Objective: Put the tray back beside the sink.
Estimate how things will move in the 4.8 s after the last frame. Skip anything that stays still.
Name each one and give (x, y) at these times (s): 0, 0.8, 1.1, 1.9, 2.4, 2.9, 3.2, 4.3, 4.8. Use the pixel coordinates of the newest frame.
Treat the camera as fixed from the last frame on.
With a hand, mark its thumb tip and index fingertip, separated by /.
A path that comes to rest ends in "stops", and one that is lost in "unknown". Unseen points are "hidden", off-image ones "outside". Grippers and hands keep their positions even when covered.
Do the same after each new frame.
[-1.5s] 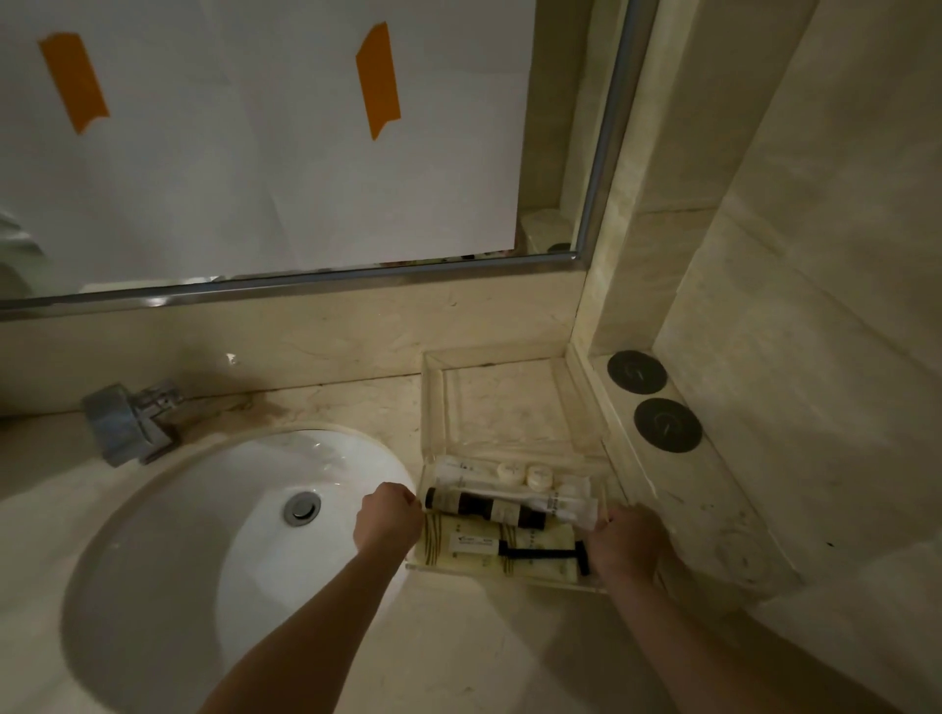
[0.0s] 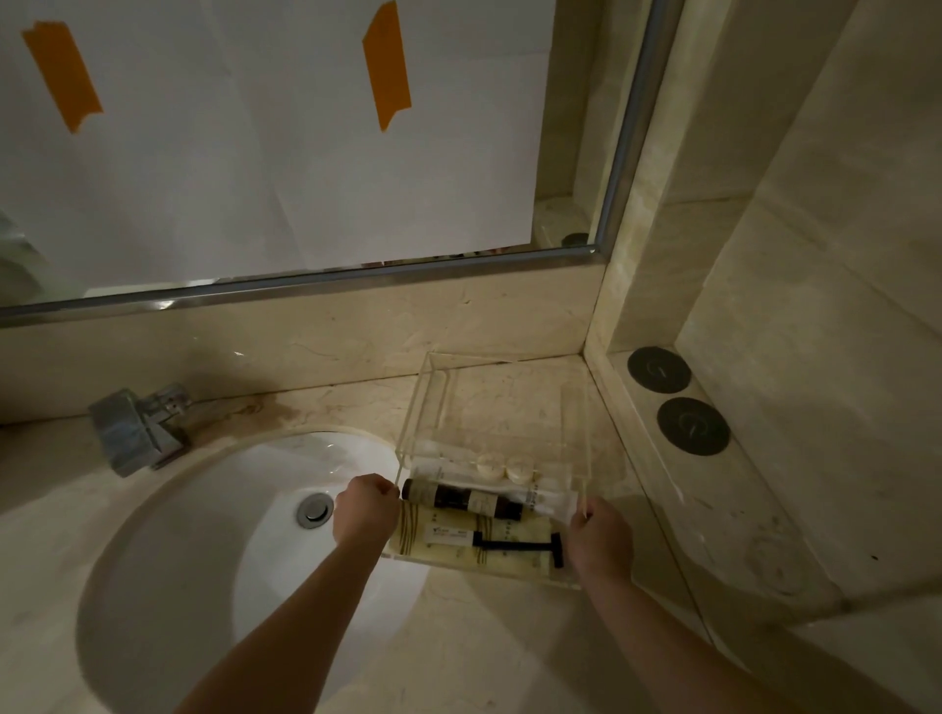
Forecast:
clear tray of toiletries: (487, 515) (489, 511) (485, 517) (487, 517) (486, 519) (487, 511) (488, 508) (490, 488) (492, 486)
left hand: (387, 493)/(399, 507) (427, 482)/(409, 510) (425, 483)/(403, 510) (428, 484)/(408, 514) (426, 489)/(409, 516) (428, 485)/(412, 511) (429, 479)/(411, 508) (437, 463)/(418, 493) (444, 464)/(423, 493)
right hand: (582, 512)/(576, 521) (571, 509)/(579, 522) (576, 520)/(579, 530) (489, 521)/(495, 492) (473, 526)/(487, 498) (473, 523)/(488, 490) (487, 529)/(499, 497) (513, 517)/(514, 481) (589, 502)/(595, 504)

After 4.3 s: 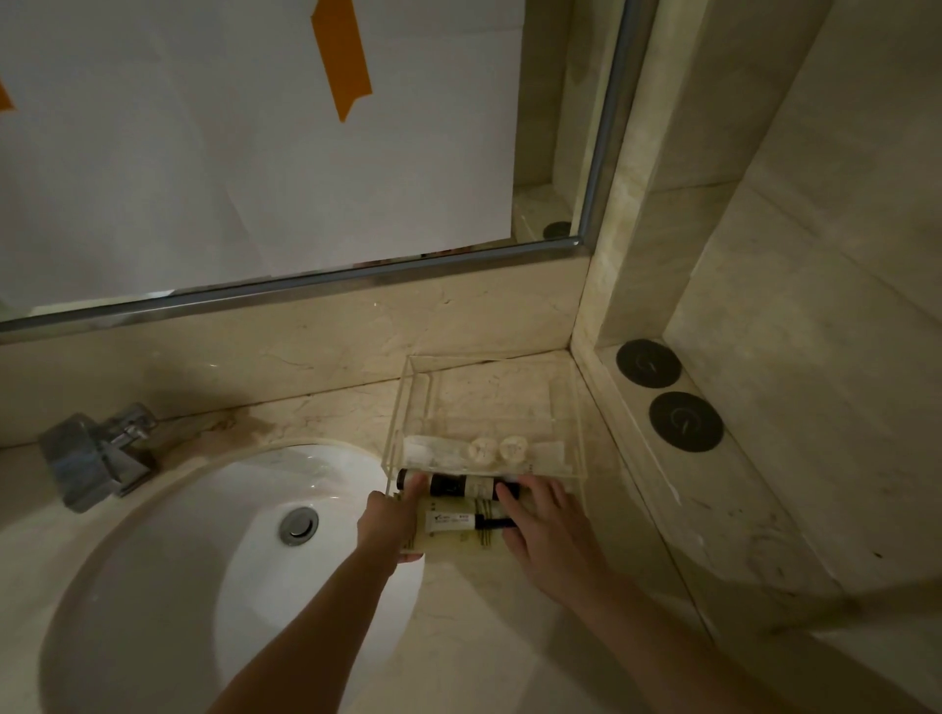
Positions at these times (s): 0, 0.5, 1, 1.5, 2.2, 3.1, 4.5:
clear tray of toiletries: (480, 498) (482, 495) (480, 476) (481, 463) (483, 444) (484, 424) (511, 402)
clear acrylic outer case: (484, 417) (484, 417) (484, 417) (484, 417) (484, 417) (487, 414) (513, 391)
left hand: (424, 475)/(405, 506) (430, 475)/(410, 505) (435, 472)/(406, 488) (440, 478)/(400, 479) (446, 492)/(384, 442) (452, 472)/(389, 438) (477, 452)/(434, 436)
right hand: (505, 528)/(505, 489) (583, 506)/(589, 507) (577, 492)/(573, 514) (576, 482)/(578, 495) (558, 478)/(581, 469) (557, 469)/(570, 469) (544, 458)/(546, 448)

